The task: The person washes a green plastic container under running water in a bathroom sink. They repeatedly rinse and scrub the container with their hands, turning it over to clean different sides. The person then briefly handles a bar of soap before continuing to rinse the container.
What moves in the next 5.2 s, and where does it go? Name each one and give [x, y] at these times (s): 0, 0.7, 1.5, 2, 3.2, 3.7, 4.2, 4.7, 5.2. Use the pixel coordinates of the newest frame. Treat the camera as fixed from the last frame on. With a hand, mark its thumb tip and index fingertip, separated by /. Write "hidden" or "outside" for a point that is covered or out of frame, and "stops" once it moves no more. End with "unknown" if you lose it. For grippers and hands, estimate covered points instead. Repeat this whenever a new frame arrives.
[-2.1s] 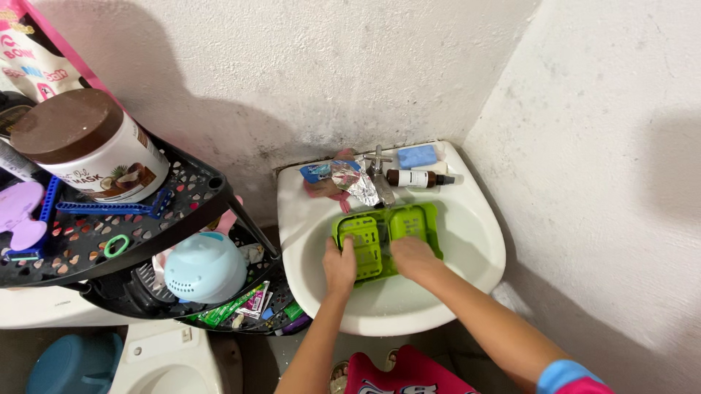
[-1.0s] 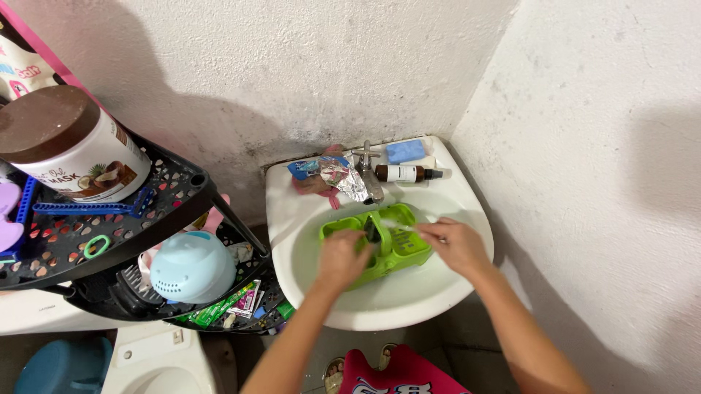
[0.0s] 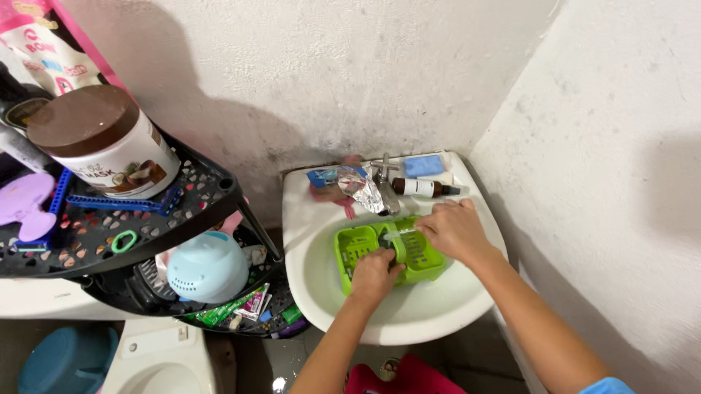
green plastic soap caddy: [389, 252] [396, 249] [396, 255] [391, 246] [361, 256] [347, 255] stops
clear and white toothbrush: [404, 232] [414, 233] [404, 231] [412, 218] [418, 231] [404, 231] [414, 253] [414, 243] [410, 245]
left hand: [401, 266]/[391, 261] [405, 265]/[397, 257] [412, 260]/[393, 258] [401, 249]/[384, 238] [368, 292]/[375, 266] [370, 290]/[367, 263] [373, 295]/[367, 263] [375, 294]/[369, 264] [377, 290]/[368, 264]
right hand: [418, 224]/[419, 223] [427, 235]/[426, 229] [420, 232]/[418, 227] [422, 224]/[420, 217] [431, 238]/[423, 234] [420, 235]/[412, 233] [426, 253]/[421, 253] [424, 246]/[423, 249] [423, 243]/[419, 246]

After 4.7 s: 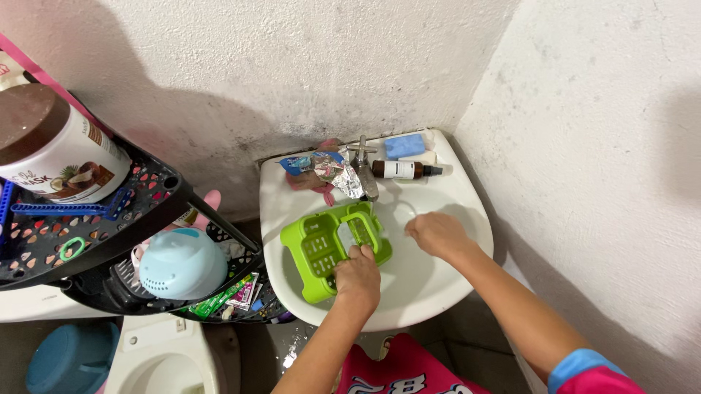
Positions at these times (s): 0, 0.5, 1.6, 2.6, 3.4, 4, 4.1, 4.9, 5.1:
clear and white toothbrush: [402, 233] [399, 235] [397, 234] [384, 219] [385, 211] [404, 245] stops
left hand: [366, 286]/[358, 256] [367, 282]/[357, 257] [370, 283]/[358, 254] [343, 283]/[345, 251] [341, 285]/[347, 249] [353, 285]/[353, 253] [357, 287]/[356, 257] [365, 278]/[362, 265] [363, 282]/[360, 265]
right hand: [413, 235]/[412, 238] [411, 232]/[408, 235] [416, 233]/[415, 240] [397, 212]/[392, 213] [403, 215]/[393, 214] [415, 248]/[411, 244] [417, 247]/[413, 244] [421, 244]/[415, 244] [417, 249]/[410, 245]

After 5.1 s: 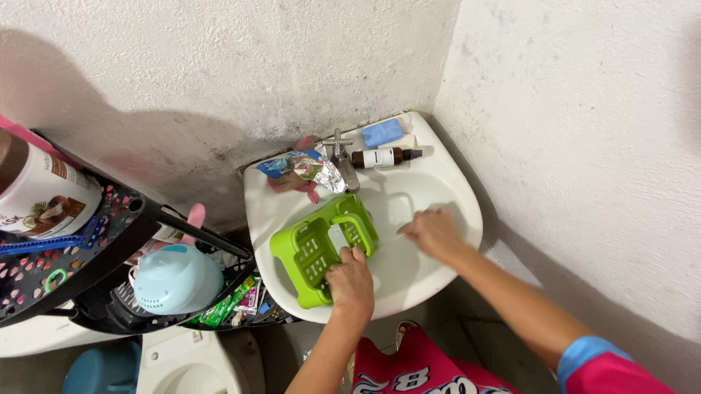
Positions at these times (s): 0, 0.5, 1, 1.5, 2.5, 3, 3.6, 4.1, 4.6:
green plastic soap caddy: [324, 248] [322, 249] [321, 247] [319, 248] [327, 245] [328, 245] [344, 252] [350, 249] [351, 250]
clear and white toothbrush: [394, 234] [393, 228] [382, 218] [384, 223] [390, 251] [382, 261] [386, 216] [375, 211] [372, 211]
left hand: [356, 276]/[352, 260] [352, 279]/[347, 261] [350, 281]/[346, 258] [350, 281]/[344, 257] [351, 281]/[348, 259] [355, 278]/[349, 259] [341, 277]/[347, 249] [346, 280]/[351, 253] [346, 282]/[353, 258]
right hand: [406, 237]/[400, 234] [405, 230]/[397, 228] [396, 220]/[389, 220] [394, 221]/[391, 221] [402, 259]/[399, 260] [394, 269]/[389, 264] [399, 206]/[393, 205] [397, 206]/[389, 202] [395, 202]/[383, 200]

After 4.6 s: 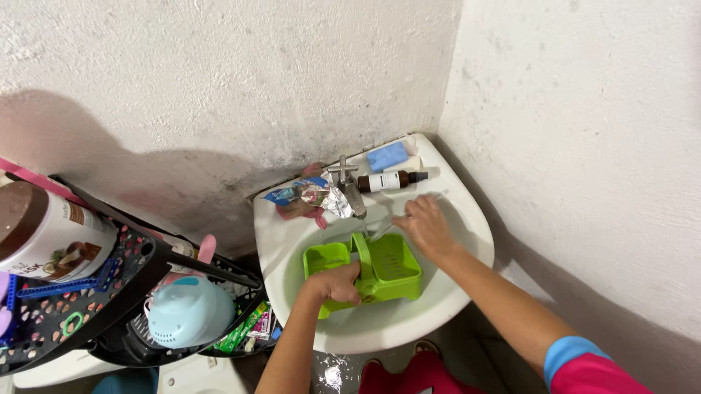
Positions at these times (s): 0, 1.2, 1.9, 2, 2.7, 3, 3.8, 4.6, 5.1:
green plastic soap caddy: [363, 270] [411, 248] [404, 251] [399, 250] [367, 254] [368, 250] [364, 256] [338, 262] [329, 250]
clear and white toothbrush: [382, 231] [447, 230] [361, 188] [330, 166] [330, 166] [357, 280] [351, 263] [353, 303] [382, 282]
chrome cross-shaped tap handle: [343, 167] [343, 167] [343, 167] [341, 166] [333, 175] [325, 182] stops
left hand: [358, 303]/[365, 278] [365, 284]/[369, 245] [350, 248]/[349, 248] [347, 249]/[345, 246] [323, 259]/[324, 257] [324, 257]/[321, 256] [325, 264]/[324, 258] [304, 274]/[300, 258] [281, 259]/[287, 245]
right hand: [405, 222]/[393, 220] [455, 248]/[468, 219] [377, 200]/[388, 192] [345, 178]/[359, 170] [343, 187]/[361, 177] [383, 292]/[367, 280] [360, 289]/[352, 269] [371, 327]/[360, 307] [400, 301]/[392, 286]

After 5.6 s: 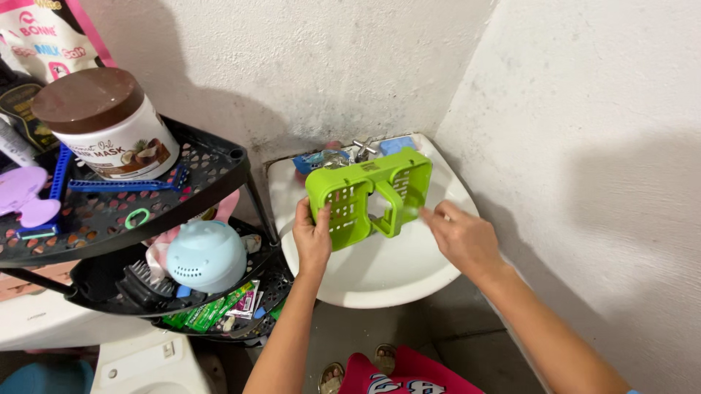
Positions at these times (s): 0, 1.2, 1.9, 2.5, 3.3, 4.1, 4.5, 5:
green plastic soap caddy: [369, 197] [364, 230] [384, 231] [381, 234] [383, 234] [393, 213] stops
clear and white toothbrush: [416, 207] [447, 203] [343, 139] [341, 149] [342, 153] [415, 217] [408, 219] [424, 217]
left hand: [324, 206]/[320, 198] [323, 235]/[317, 234] [344, 222]/[330, 229] [378, 196]/[377, 196] [381, 210]/[373, 208] [388, 244]/[376, 232] [387, 246]/[377, 231] [381, 235]/[375, 226]
right hand: [424, 225]/[418, 216] [446, 204]/[452, 204] [356, 155]/[359, 151] [356, 159]/[355, 147] [358, 163]/[363, 153] [434, 230]/[425, 222] [430, 222]/[420, 218] [434, 231]/[431, 219]

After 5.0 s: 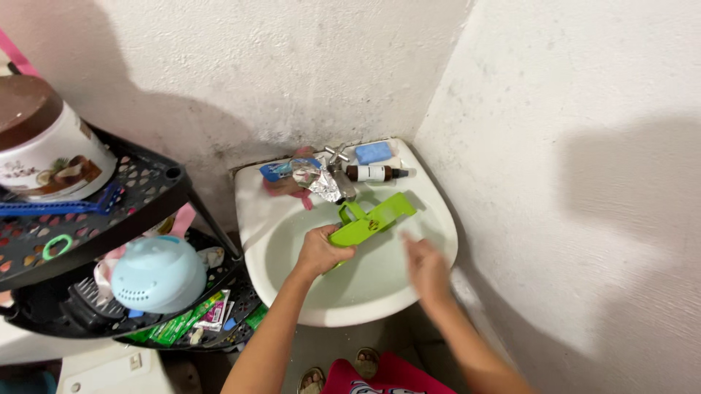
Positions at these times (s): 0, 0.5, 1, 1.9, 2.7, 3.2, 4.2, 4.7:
clear and white toothbrush: [401, 230] [412, 217] [405, 210] [401, 230] [406, 222] [355, 250] [368, 249] [368, 258]
left hand: [353, 248]/[349, 238] [350, 248]/[345, 241] [351, 250]/[347, 242] [351, 246]/[346, 239] [344, 223]/[342, 233] [334, 217]/[339, 231] [319, 206]/[339, 226] [334, 216]/[335, 233]
right hand: [411, 245]/[407, 233] [413, 238]/[410, 228] [413, 220]/[412, 221] [408, 247]/[406, 235] [405, 242]/[403, 231] [377, 267]/[372, 251] [376, 261]/[371, 247] [375, 264]/[372, 253]

